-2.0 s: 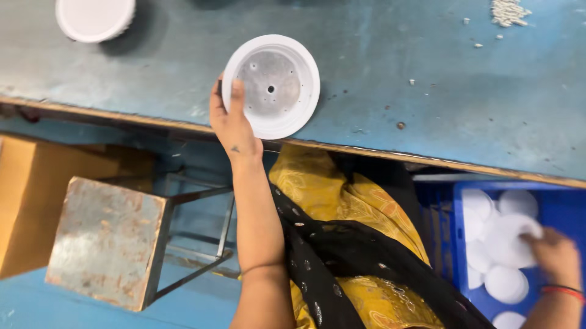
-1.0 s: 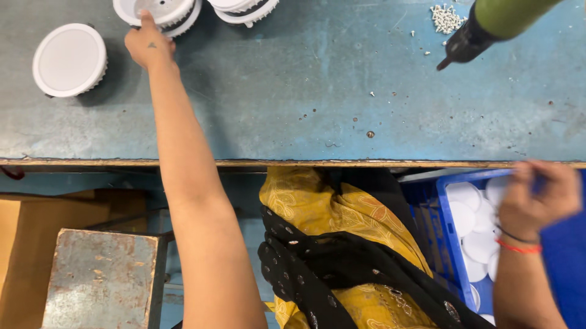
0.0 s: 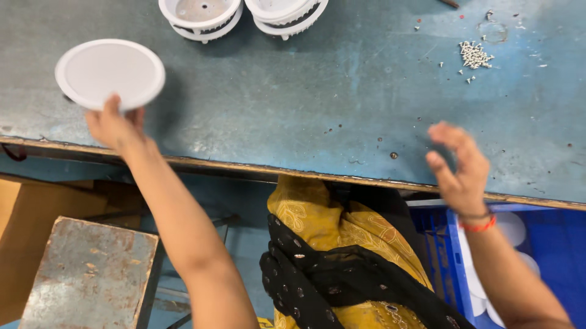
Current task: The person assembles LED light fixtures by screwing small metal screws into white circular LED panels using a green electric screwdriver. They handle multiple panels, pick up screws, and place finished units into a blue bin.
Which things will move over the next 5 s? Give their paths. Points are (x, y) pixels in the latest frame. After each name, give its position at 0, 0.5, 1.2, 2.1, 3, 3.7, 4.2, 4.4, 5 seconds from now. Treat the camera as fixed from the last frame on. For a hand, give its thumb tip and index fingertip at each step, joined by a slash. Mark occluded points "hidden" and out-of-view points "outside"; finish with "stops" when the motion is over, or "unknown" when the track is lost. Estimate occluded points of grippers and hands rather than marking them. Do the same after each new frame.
white round LED fixture: (110, 75) (400, 139) (417, 158) (446, 144) (442, 137) (436, 129) (424, 128) (417, 113) (327, 150)
green electric screwdriver: (545, 60) (545, 60) (545, 60) outside outside hidden hidden hidden (550, 100)
left hand: (112, 96)/(102, 92) (375, 154)/(361, 138) (406, 142)/(394, 141) (440, 125)/(414, 136) (446, 122)/(414, 135) (439, 106)/(405, 125) (423, 105)/(403, 118) (410, 115)/(384, 99) (301, 161)/(296, 137)
right hand: (430, 153)/(436, 136) (387, 146)/(397, 115) (396, 160)/(414, 140) outside (552, 136)/outside (556, 85)/outside (432, 136)/(416, 134) (452, 102)/(447, 98) (389, 171)/(392, 147)

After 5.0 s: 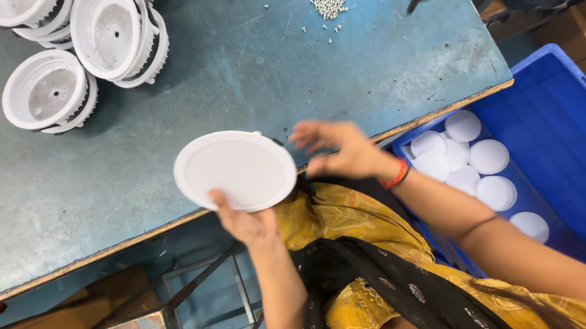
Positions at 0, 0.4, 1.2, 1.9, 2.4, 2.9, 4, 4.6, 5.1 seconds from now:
white round LED fixture: (235, 171) (283, 149) (348, 174) (285, 98) (279, 122) (294, 127) (291, 119) (291, 119) (289, 115)
green electric screwdriver: (415, 5) (415, 5) (415, 5) (415, 5) (415, 5) (365, 50) (406, 47) (403, 49) (362, 41)
left hand: (223, 191)/(216, 166) (288, 166)/(259, 136) (313, 122)/(305, 148) (299, 106)/(269, 75) (297, 127)/(259, 104) (289, 122)/(275, 118) (291, 103)/(282, 106) (292, 100)/(282, 104) (283, 101)/(267, 102)
right hand: (313, 152)/(304, 128) (307, 147)/(287, 129) (384, 91)/(398, 23) (293, 112)/(288, 75) unknown

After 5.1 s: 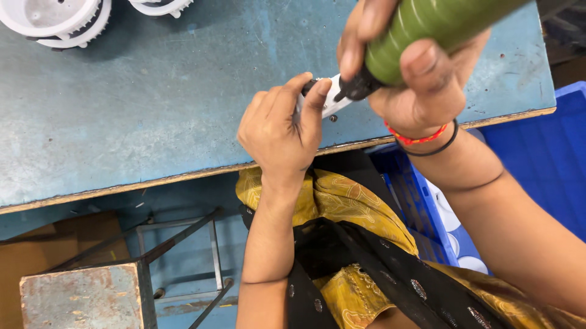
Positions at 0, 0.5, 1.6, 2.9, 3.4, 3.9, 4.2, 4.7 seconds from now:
white round LED fixture: (328, 97) (327, 94) (300, 92) outside outside outside (73, 0) (73, 0)
white diffuser disc: hidden hidden hidden (530, 157) (451, 209) hidden hidden hidden
green electric screwdriver: (426, 35) hidden hidden hidden hidden hidden (450, 32) (450, 32)
left hand: (326, 80)/(307, 76) (328, 79)/(307, 77) (306, 97)/(274, 86) outside unknown
right hand: (419, 54)/outside (355, 90)/(353, 78) (387, 50)/(381, 35) (546, 175)/(548, 154) (455, 206)/(456, 208) (472, 197)/(479, 196) (422, 162)/(422, 162) (322, 117)/(324, 113)

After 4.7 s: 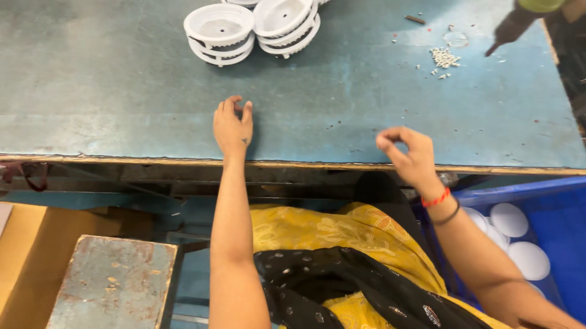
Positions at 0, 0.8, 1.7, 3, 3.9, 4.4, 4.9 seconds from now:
stack of white light housings: (220, 35) (214, 32) outside outside outside stops
stack of white light housings: (287, 24) (287, 24) (285, 26) (301, 81) outside outside outside
left hand: (248, 104)/(239, 100) (202, 29)/(207, 36) (87, 19)/(83, 19) outside outside/(127, 9) (134, 6)/(127, 16) (85, 17)/(82, 16)
right hand: (380, 139)/(382, 138) (355, 126)/(359, 123) (322, 41)/(326, 52) (327, 114)/(338, 113) (180, 36)/(194, 29) outside/(170, 1) (202, 64)/(208, 51)

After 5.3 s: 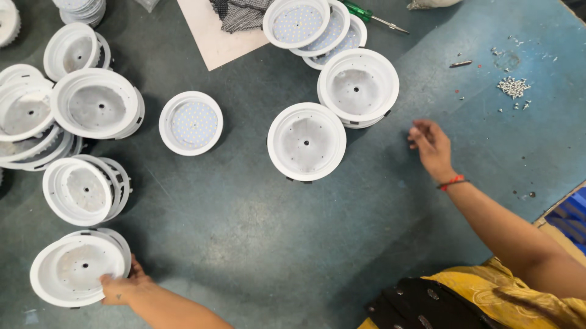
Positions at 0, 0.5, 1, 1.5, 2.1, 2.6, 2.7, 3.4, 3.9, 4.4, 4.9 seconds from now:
stack of white light housings: (307, 143) (307, 143) (314, 134) (219, 215) (156, 254) (147, 267) (153, 266) stops
stack of white light housings: (358, 88) (359, 85) (364, 82) (276, 162) (172, 190) (173, 195) stops
white housing with exposed LED board: hidden hidden hidden hidden hidden (168, 50) (168, 50) (168, 50) (168, 50) (214, 86) (298, 126)
left hand: (97, 275)/(98, 280) (152, 266)/(152, 277) (296, 145)/(273, 132) (223, 233)/(203, 223) (173, 273)/(164, 277) (191, 278)/(178, 284) (211, 269)/(190, 278) (308, 151)/(303, 153) (308, 144)/(306, 146) (299, 141)/(299, 144) (279, 148)/(275, 146)
right hand: (413, 130)/(413, 123) (391, 63)/(381, 60) (386, 84)/(370, 60) (302, 159)/(287, 130) (183, 170)/(179, 153) (253, 200)/(247, 184) (286, 205)/(281, 193) (331, 185)/(330, 175) (324, 139)/(323, 129) (232, 66)/(242, 69) (333, 120)/(338, 118)

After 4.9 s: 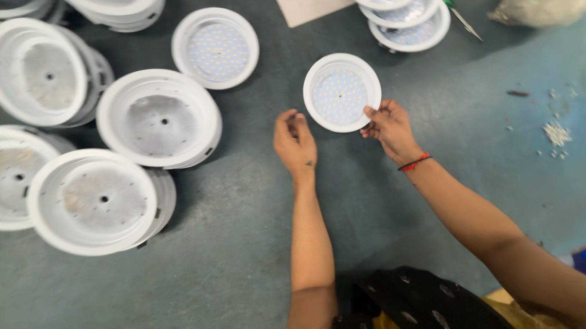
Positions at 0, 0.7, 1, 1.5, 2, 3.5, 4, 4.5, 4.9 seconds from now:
white housing with exposed LED board: (342, 92) (351, 109) (350, 109) (349, 111) (349, 111) hidden hidden hidden hidden
left hand: (299, 114)/(294, 111) (296, 114)/(290, 110) (295, 112)/(292, 108) (291, 123)/(286, 120) (313, 312)/(303, 292) (322, 288)/(300, 277) unknown
right hand: (366, 106)/(370, 107) (389, 114)/(383, 116) (385, 119)/(381, 114) (432, 220)/(441, 205) (436, 224)/(455, 207) (453, 316)/(469, 305) (456, 323)/(470, 313) (456, 319)/(470, 312) (423, 219)/(428, 209)

